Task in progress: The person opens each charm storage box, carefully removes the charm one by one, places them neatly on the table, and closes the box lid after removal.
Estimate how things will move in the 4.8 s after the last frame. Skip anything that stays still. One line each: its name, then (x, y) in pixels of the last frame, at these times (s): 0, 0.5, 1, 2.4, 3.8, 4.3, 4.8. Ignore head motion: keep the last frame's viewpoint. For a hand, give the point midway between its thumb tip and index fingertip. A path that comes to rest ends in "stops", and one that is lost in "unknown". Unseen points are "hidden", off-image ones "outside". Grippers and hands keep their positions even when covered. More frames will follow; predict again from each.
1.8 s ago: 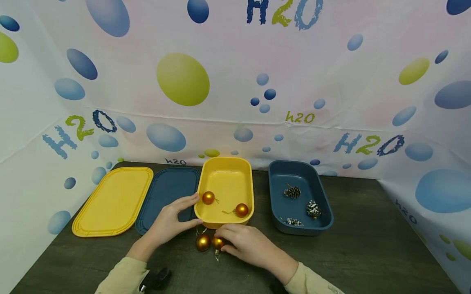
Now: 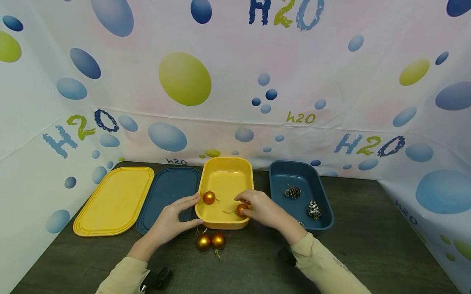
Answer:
gold ball ornament: (242, 210) (241, 210) (241, 212) (233, 222) (235, 242) stops
right hand: (237, 207) (237, 209) (239, 209) (233, 223) (234, 244) stops

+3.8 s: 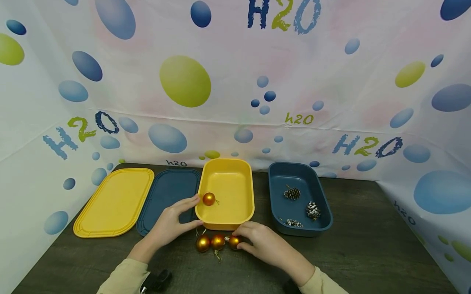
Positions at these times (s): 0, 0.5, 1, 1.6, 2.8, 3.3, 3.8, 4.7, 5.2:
gold ball ornament: (208, 198) (208, 198) (208, 198) (208, 198) (209, 199) (209, 201) (208, 205) (220, 210) (241, 223)
right hand: (234, 244) (234, 245) (234, 243) (232, 226) (210, 200) (210, 202) (208, 205) (219, 212) (240, 227)

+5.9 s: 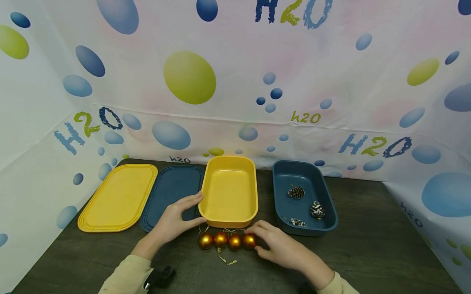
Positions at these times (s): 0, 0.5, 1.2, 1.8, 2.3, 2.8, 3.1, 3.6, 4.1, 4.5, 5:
right hand: (249, 242) (249, 243) (249, 243) (256, 236) (284, 219) (311, 210) (319, 213) (323, 212) stops

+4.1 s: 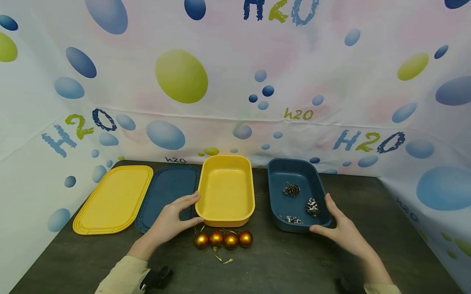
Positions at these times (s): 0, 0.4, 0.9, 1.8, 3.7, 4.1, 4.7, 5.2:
white-tipped pine cone ornament: (293, 220) (293, 220) (293, 220) (293, 220) (298, 217) (299, 210) (277, 207) (241, 222)
left hand: (200, 209) (202, 208) (229, 196) (296, 204) (300, 219) (301, 211) (279, 207) (243, 222)

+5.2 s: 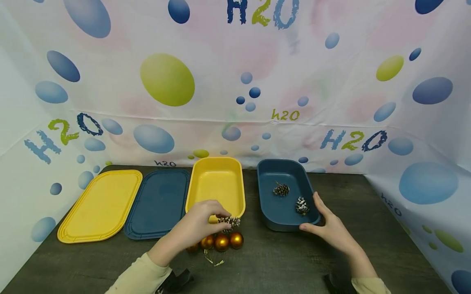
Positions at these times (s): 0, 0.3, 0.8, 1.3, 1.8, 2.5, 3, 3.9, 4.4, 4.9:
white-tipped pine cone ornament: (229, 223) (217, 235) (201, 250) (196, 257) (194, 259) stops
left hand: (232, 224) (219, 237) (205, 253) (198, 262) (197, 263) (198, 257) (205, 226) (245, 197) (265, 194) (277, 194)

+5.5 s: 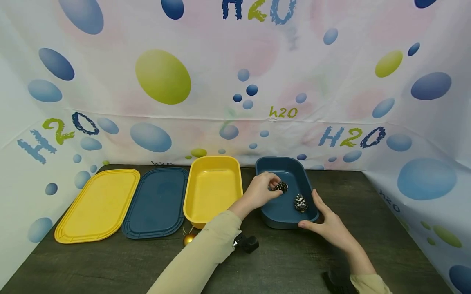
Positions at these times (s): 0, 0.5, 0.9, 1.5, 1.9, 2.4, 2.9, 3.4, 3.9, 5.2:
white-tipped pine cone ornament: (280, 187) (280, 187) (281, 188) (282, 189) (281, 188) (285, 184) (286, 184) (287, 189) (292, 199) (276, 186)
left hand: (282, 188) (286, 186) (283, 188) (282, 192) (282, 191) (283, 192) (285, 191) (287, 195) (289, 201) (275, 188)

